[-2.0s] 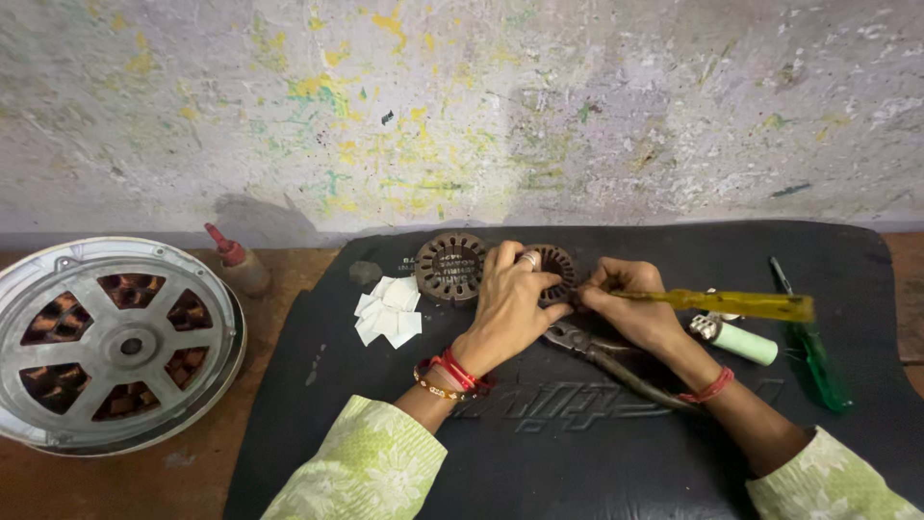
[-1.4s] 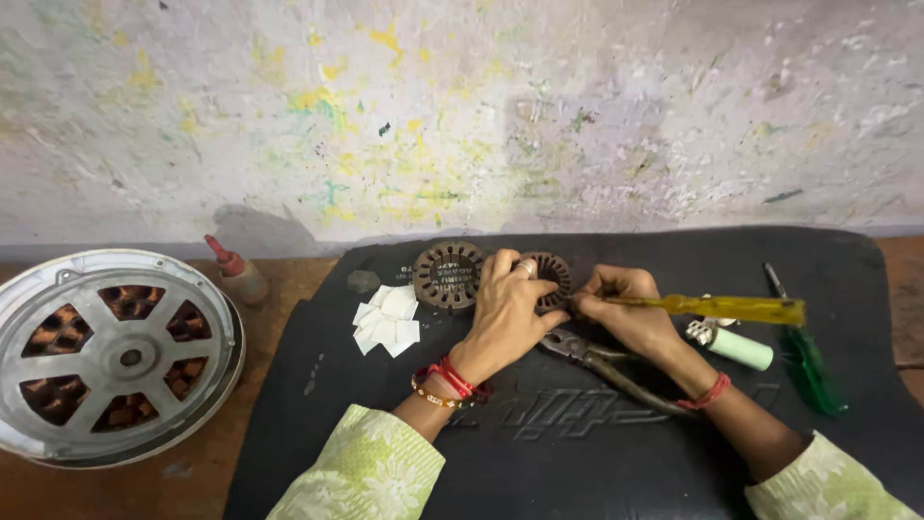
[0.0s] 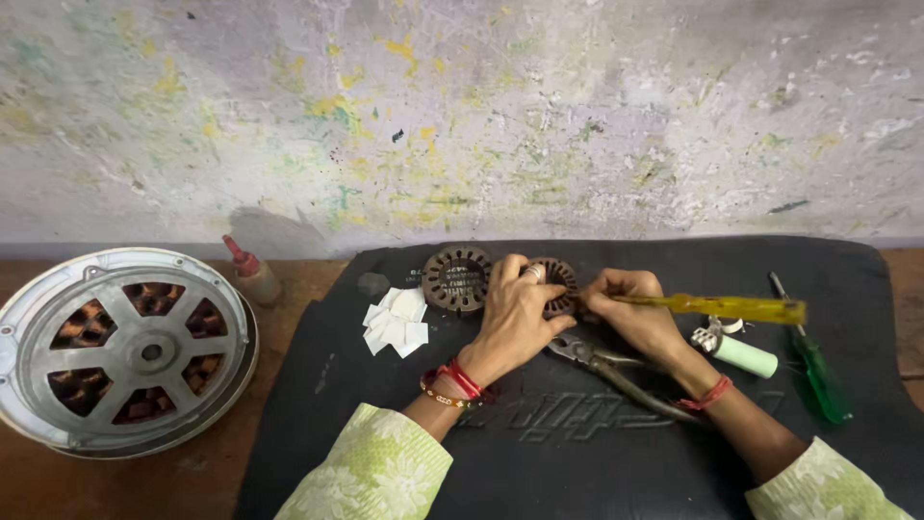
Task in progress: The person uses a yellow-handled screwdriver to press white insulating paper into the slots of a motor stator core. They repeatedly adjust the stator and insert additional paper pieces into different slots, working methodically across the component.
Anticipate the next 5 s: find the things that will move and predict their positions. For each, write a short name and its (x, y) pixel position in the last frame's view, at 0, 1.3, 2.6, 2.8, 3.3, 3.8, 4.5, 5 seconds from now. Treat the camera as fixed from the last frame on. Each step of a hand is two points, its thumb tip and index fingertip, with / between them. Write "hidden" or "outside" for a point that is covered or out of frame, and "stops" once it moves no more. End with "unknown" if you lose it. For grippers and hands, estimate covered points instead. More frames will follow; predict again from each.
yellow-handled screwdriver: (696, 303) (695, 305) (718, 305) (715, 302) (695, 306) (693, 304) (704, 299) (696, 304)
right hand: (590, 294)/(589, 304) (586, 296)/(587, 305) (604, 281)/(601, 291) (600, 291)/(599, 299) (585, 295)/(586, 304) stops

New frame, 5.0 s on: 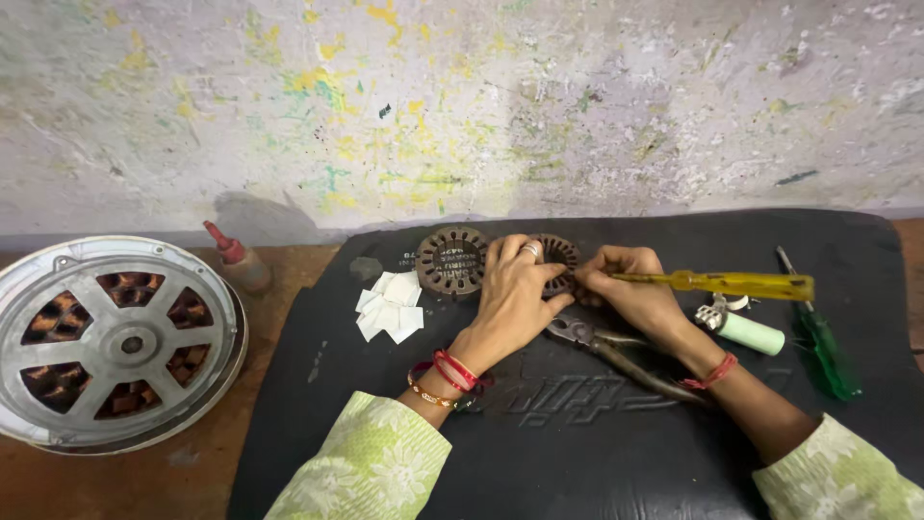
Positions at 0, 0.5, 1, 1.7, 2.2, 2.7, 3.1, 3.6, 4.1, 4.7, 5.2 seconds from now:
yellow-handled screwdriver: (697, 282) (712, 275) (704, 280) (705, 273) (704, 274) (700, 278) (715, 272) (709, 273) (708, 272) (697, 275) (698, 272)

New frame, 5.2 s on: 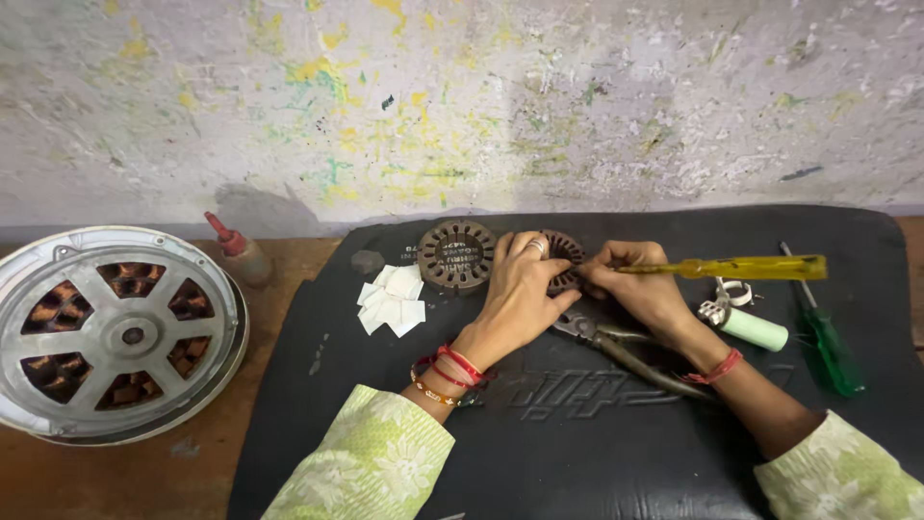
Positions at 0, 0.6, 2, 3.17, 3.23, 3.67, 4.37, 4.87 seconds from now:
yellow-handled screwdriver: (706, 269) (714, 262) (730, 267) (713, 266) (713, 266) (717, 265) (722, 266) (712, 267)
left hand: (575, 295)/(565, 263) (575, 297)/(566, 263) (565, 296)/(565, 268) outside/(829, 515) outside unknown
right hand: (590, 268)/(594, 282) (592, 267)/(598, 280) (609, 255)/(610, 268) (592, 263)/(595, 275) stops

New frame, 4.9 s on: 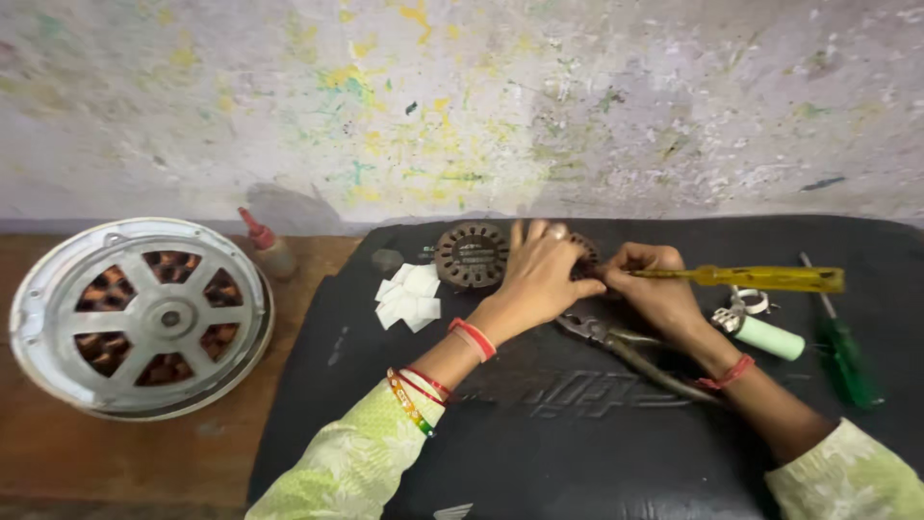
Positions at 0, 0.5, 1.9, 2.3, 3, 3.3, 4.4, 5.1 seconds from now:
yellow-handled screwdriver: (722, 276) (725, 277) (741, 268) (729, 275) (723, 278) (732, 274) (699, 307) (736, 268)
left hand: (596, 286)/(585, 254) (591, 298)/(581, 267) (589, 296)/(580, 268) (591, 299)/(579, 267) (591, 299)/(580, 268) (591, 300)/(581, 268) (589, 296)/(581, 267) (586, 303)/(576, 276)
right hand: (605, 271)/(607, 281) (604, 270)/(608, 283) (614, 266)/(616, 279) (608, 276)/(612, 287) (601, 272)/(608, 286) (605, 275)/(613, 287) (598, 284)/(604, 280) (628, 264)/(617, 260)

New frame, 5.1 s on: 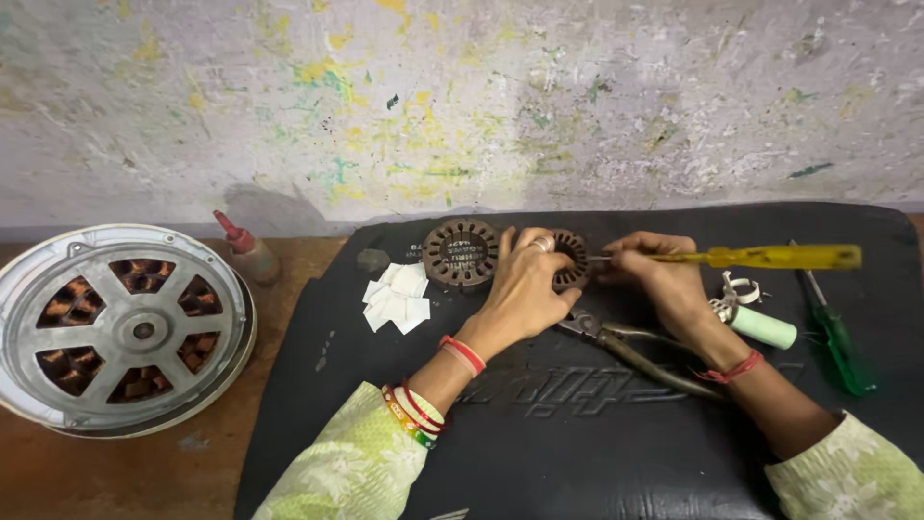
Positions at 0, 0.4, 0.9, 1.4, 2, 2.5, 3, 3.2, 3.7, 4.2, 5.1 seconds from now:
yellow-handled screwdriver: (728, 257) (713, 261) (703, 284) (692, 305) (705, 285) (692, 306) (737, 266) (714, 284) stops
right hand: (618, 256)/(608, 252) (604, 267)/(608, 274) (595, 276)/(606, 276) (591, 284)/(600, 279) (596, 278)/(598, 273) (596, 285)/(600, 276) (617, 260)/(628, 271) (610, 270)/(615, 270) (610, 272)/(611, 273) stops

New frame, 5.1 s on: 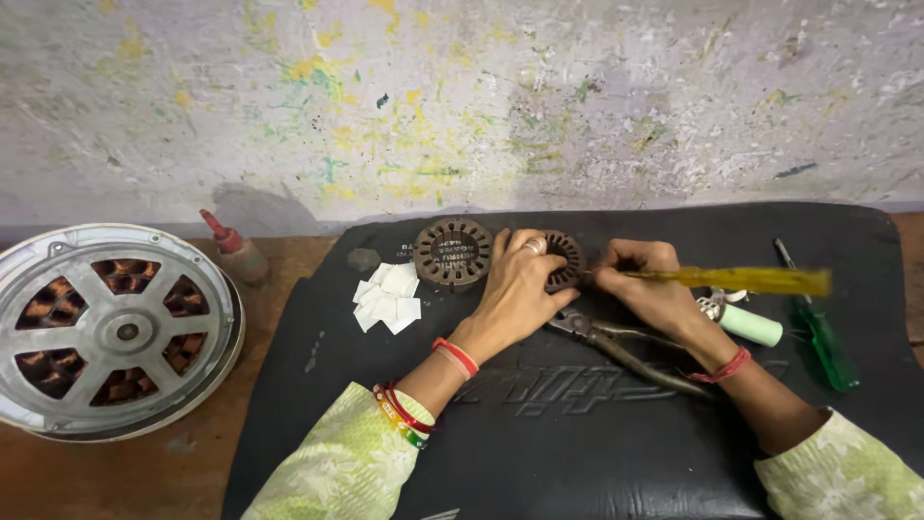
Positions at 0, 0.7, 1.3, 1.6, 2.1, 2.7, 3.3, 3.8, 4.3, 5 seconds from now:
yellow-handled screwdriver: (707, 277) (706, 279) (699, 283) (700, 281) (709, 278) (721, 258) (699, 278) stops
right hand: (599, 272)/(603, 275) (597, 273)/(605, 276) (595, 273)/(601, 278) (597, 272)/(604, 279) (598, 273)/(606, 280) (614, 258)/(608, 269) (596, 274)/(597, 278) stops

